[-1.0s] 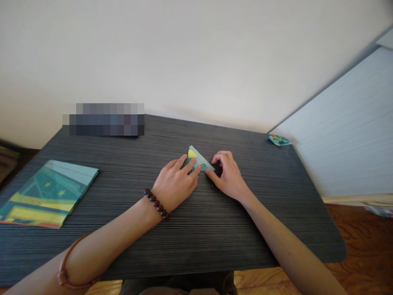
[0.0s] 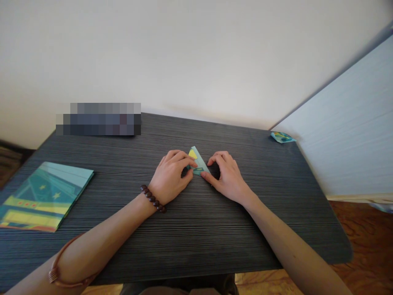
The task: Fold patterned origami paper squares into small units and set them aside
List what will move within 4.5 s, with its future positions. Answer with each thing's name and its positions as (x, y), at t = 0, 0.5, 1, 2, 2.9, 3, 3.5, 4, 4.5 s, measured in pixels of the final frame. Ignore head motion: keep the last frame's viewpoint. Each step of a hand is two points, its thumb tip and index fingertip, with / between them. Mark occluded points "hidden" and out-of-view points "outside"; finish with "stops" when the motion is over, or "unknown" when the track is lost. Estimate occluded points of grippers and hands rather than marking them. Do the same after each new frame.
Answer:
teal and yellow folded origami paper: (198, 162) (197, 162) (195, 167) (196, 172) (197, 174) stops
left hand: (191, 169)/(197, 167) (191, 168)/(196, 166) (189, 165)/(195, 152) (193, 171)/(193, 166) (190, 171)/(192, 169) (189, 173)/(193, 170) (183, 181)/(192, 173) stops
right hand: (203, 174)/(208, 165) (204, 174)/(209, 165) (205, 174)/(208, 156) (204, 174)/(203, 162) (206, 173)/(199, 167) (207, 174)/(199, 170) (209, 183)/(200, 176) (200, 167)/(200, 161) (217, 171)/(213, 164)

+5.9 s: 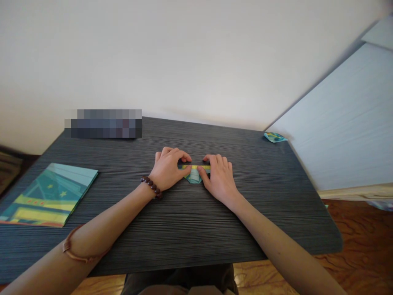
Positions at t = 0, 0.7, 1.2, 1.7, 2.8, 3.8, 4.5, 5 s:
teal and yellow folded origami paper: (195, 173) (194, 173) (194, 172) (192, 169) (193, 165) stops
left hand: (190, 166)/(190, 163) (178, 168)/(180, 163) (180, 166)/(184, 157) (185, 168)/(188, 163) (181, 169)/(190, 170) (184, 171)/(186, 171) (187, 166)/(186, 164) (186, 166)/(185, 163)
right hand: (201, 168)/(205, 162) (201, 168)/(205, 162) (203, 167)/(205, 162) (200, 172)/(199, 164) (202, 171)/(198, 172) (209, 170)/(207, 171) (208, 168)/(204, 161) (209, 166)/(202, 162)

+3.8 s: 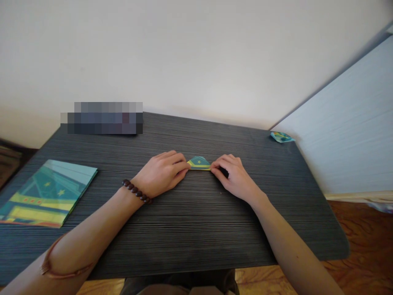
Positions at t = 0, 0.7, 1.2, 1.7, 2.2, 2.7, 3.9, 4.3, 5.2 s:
left hand: (187, 171)/(189, 170) (190, 166)/(189, 164) (189, 166)/(188, 163) (189, 165)/(193, 161) (190, 166)/(194, 160) (189, 165)/(194, 161) (191, 167)/(193, 162) (184, 168)/(191, 162) (187, 167)/(192, 153)
right hand: (213, 170)/(211, 171) (212, 168)/(208, 161) (213, 166)/(206, 161) (212, 165)/(206, 160) (205, 168)/(207, 152) (216, 167)/(212, 151) (206, 166)/(202, 162) (206, 167)/(202, 162) (204, 168)/(205, 157)

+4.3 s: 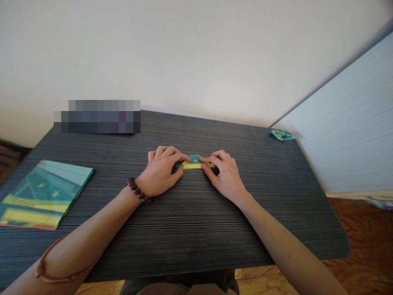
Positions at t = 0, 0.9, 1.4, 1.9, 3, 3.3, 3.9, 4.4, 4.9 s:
left hand: (182, 167)/(189, 161) (186, 166)/(191, 152) (189, 165)/(193, 152) (190, 165)/(192, 156) (192, 165)/(195, 163) (187, 163)/(194, 164) (186, 165)/(201, 162) (193, 164)/(198, 161) (195, 167)/(199, 165)

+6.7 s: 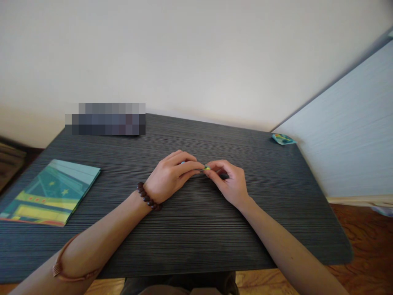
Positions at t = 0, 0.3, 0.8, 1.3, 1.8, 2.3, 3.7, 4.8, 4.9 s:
teal and yellow folded origami paper: (205, 168) (207, 163) (205, 166) (202, 169) (191, 173) (188, 173) (187, 175) (202, 167) (207, 171)
left hand: (197, 172)/(204, 168) (189, 167)/(204, 164) (195, 171)/(204, 167) (198, 171)/(204, 166) (199, 174)/(202, 172) (200, 174)/(203, 173) (198, 175)/(200, 176) (197, 169)/(195, 159) (199, 172)/(198, 162)
right hand: (207, 173)/(208, 170) (211, 169)/(214, 164) (212, 171)/(209, 170) (211, 172)/(213, 165) (208, 174)/(208, 169) (209, 178)/(204, 175) (206, 179)/(204, 180) (210, 175)/(208, 165) (208, 176)/(205, 169)

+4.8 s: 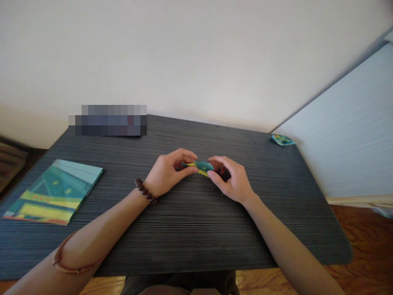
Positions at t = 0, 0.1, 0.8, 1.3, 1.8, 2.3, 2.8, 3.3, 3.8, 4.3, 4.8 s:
teal and yellow folded origami paper: (203, 167) (207, 171) (212, 173) (212, 173) (212, 174) (212, 174) (214, 173) (214, 174) (212, 174) stops
left hand: (197, 170)/(195, 160) (200, 172)/(198, 163) (196, 169)/(194, 166) (195, 170)/(196, 169) (194, 168)/(197, 170) (196, 168)/(195, 164) (196, 172)/(198, 171) (195, 169)/(196, 168) (194, 169)/(197, 170) stops
right hand: (210, 175)/(208, 166) (208, 177)/(205, 170) (210, 176)/(205, 172) (211, 175)/(206, 173) (209, 175)/(207, 174) (207, 175)/(206, 175) (209, 173)/(209, 174) (210, 173)/(208, 174) (208, 176)/(207, 174) (207, 175)/(206, 173) (206, 176)/(206, 171)

